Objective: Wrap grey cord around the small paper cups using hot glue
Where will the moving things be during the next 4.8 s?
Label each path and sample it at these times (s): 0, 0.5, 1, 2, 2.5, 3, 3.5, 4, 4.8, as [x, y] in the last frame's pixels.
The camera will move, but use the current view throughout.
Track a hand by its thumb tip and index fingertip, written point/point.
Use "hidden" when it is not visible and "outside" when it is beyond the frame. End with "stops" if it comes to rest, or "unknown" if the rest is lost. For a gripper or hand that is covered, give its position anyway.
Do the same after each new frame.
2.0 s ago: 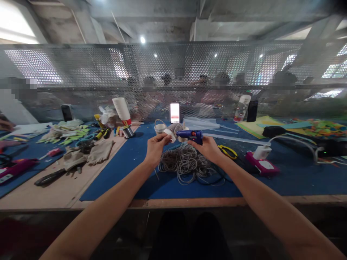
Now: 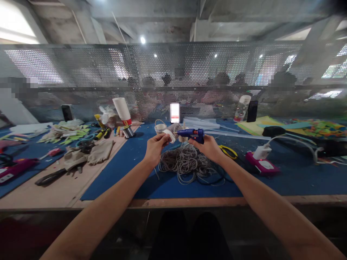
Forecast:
blue hot glue gun: [194, 134] [199, 126] [197, 127] [206, 132] [206, 139] [201, 139] stops
paper cup wrapped in grey cord: [173, 131] [175, 133] [176, 134] [178, 135] [181, 136] [184, 143] [187, 145] [189, 147] [190, 149]
left hand: [171, 135]/[170, 136] [172, 136]/[172, 138] [175, 138]/[174, 138] [175, 138]/[174, 139] [178, 141]/[178, 141] [180, 143]/[181, 145] [182, 144]/[183, 147] [184, 147]/[184, 150] [185, 149]/[184, 152]
right hand: [190, 141]/[193, 143] [197, 133]/[199, 135] [198, 133]/[198, 136] [211, 134]/[213, 141] [210, 139]/[214, 140] [193, 139]/[189, 136] [192, 138]/[191, 138] stops

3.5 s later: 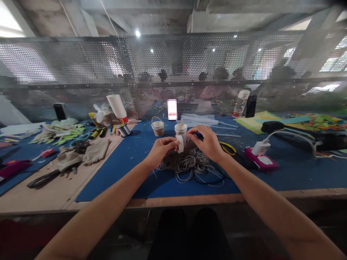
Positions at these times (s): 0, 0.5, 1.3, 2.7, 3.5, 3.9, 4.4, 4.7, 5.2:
paper cup wrapped in grey cord: [185, 142] [187, 145] [187, 146] [188, 147] [189, 148] [189, 147] [185, 138] [184, 135] [185, 133]
left hand: [180, 142]/[181, 145] [182, 144]/[181, 147] [183, 147]/[182, 149] [183, 148]/[183, 151] [184, 149]/[183, 152] [183, 148]/[183, 151] [178, 141]/[180, 141] [176, 136]/[177, 138] [177, 133]/[177, 136]
right hand: [189, 136]/[189, 135] [189, 136]/[190, 135] [189, 135]/[190, 135] [189, 136]/[190, 137] [188, 137]/[190, 139] [189, 135]/[190, 137] [192, 131]/[189, 128] [192, 130]/[190, 125] [193, 130]/[191, 123]

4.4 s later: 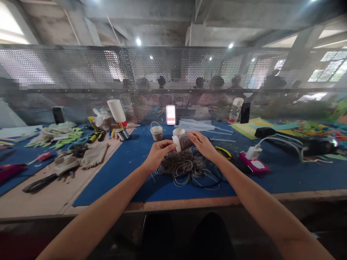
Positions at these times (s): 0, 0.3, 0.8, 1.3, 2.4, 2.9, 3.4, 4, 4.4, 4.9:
paper cup wrapped in grey cord: [183, 142] [182, 140] [183, 138] [181, 144] [187, 151] [187, 152] [185, 148] [181, 138] [179, 137] [177, 136]
left hand: [176, 145]/[178, 146] [174, 141]/[176, 143] [176, 138]/[175, 140] [173, 140]/[172, 143] [182, 149]/[180, 153] [183, 151]/[182, 155] [180, 146]/[180, 150] [176, 142]/[175, 143] [173, 140]/[173, 141] [171, 139]/[171, 140]
right hand: [190, 136]/[187, 133] [189, 135]/[187, 130] [190, 135]/[189, 129] [188, 139]/[185, 136] [185, 140]/[186, 142] [185, 141]/[186, 143] [187, 139]/[187, 141] [189, 135]/[188, 132] [199, 128]/[198, 127] [205, 140]/[210, 145]

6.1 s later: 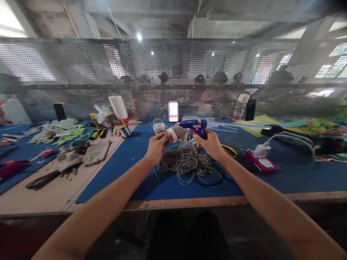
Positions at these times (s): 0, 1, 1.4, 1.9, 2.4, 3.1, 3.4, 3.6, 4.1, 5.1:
blue hot glue gun: [196, 126] [193, 134] [193, 134] [193, 135] [192, 135] [191, 135] [191, 135] [190, 135] [191, 136] [198, 123]
left hand: [172, 134]/[172, 135] [170, 133]/[169, 134] [170, 133]/[170, 134] [170, 133]/[170, 134] [170, 133]/[169, 134] stops
right hand: [194, 135]/[194, 136] [188, 140]/[192, 139] [189, 140]/[192, 138] [189, 139]/[192, 138] [189, 140]/[191, 136] [190, 140]/[192, 136] [189, 141]/[192, 137] [189, 141]/[193, 138] [189, 142]/[193, 139] [201, 127]/[202, 133]

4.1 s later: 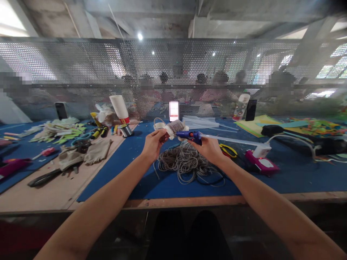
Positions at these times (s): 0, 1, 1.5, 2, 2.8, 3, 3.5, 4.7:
blue hot glue gun: [191, 136] [199, 122] [208, 133] [206, 134] [200, 137] stops
paper cup wrapped in grey cord: [175, 129] [175, 130] [178, 132] [179, 133] [184, 140] [184, 142] [186, 143] [188, 145]
left hand: [167, 130]/[167, 131] [168, 131]/[168, 132] [170, 132]/[169, 133] [171, 133]/[171, 133] [180, 138]/[181, 141] [182, 139]/[182, 143] [183, 141]/[183, 144] [185, 143]/[184, 147]
right hand: [189, 141]/[193, 138] [202, 127]/[202, 133] [210, 134]/[215, 137] [197, 140]/[190, 132] [188, 141]/[187, 140] [189, 139]/[188, 139] [190, 138]/[189, 137] [191, 136]/[190, 137]

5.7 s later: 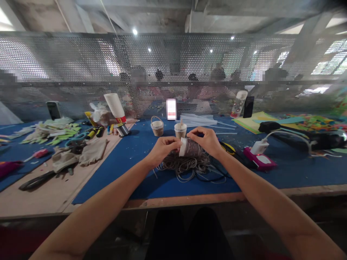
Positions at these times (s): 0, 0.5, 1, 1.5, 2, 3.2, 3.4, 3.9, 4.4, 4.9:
blue hot glue gun: [199, 134] [199, 134] [199, 134] [199, 134] [199, 134] [199, 134] [199, 134] [207, 136] [205, 110] [199, 123]
paper cup wrapped in grey cord: [189, 148] [189, 148] [188, 148] [184, 140] [183, 139] [174, 127] stops
left hand: [183, 143]/[182, 147] [182, 143]/[182, 147] [182, 144]/[182, 147] [176, 136]/[176, 139] [173, 133]/[175, 137] [169, 130]/[169, 130] [170, 130]/[169, 131] [172, 132]/[171, 133] stops
right hand: [189, 135]/[189, 137] [189, 135]/[189, 136] [189, 137]/[188, 139] [191, 131]/[187, 133] [188, 138]/[186, 131] [207, 126]/[206, 126] [208, 134]/[211, 135] [211, 135]/[216, 139] [206, 120]/[207, 119] [193, 131]/[191, 132]

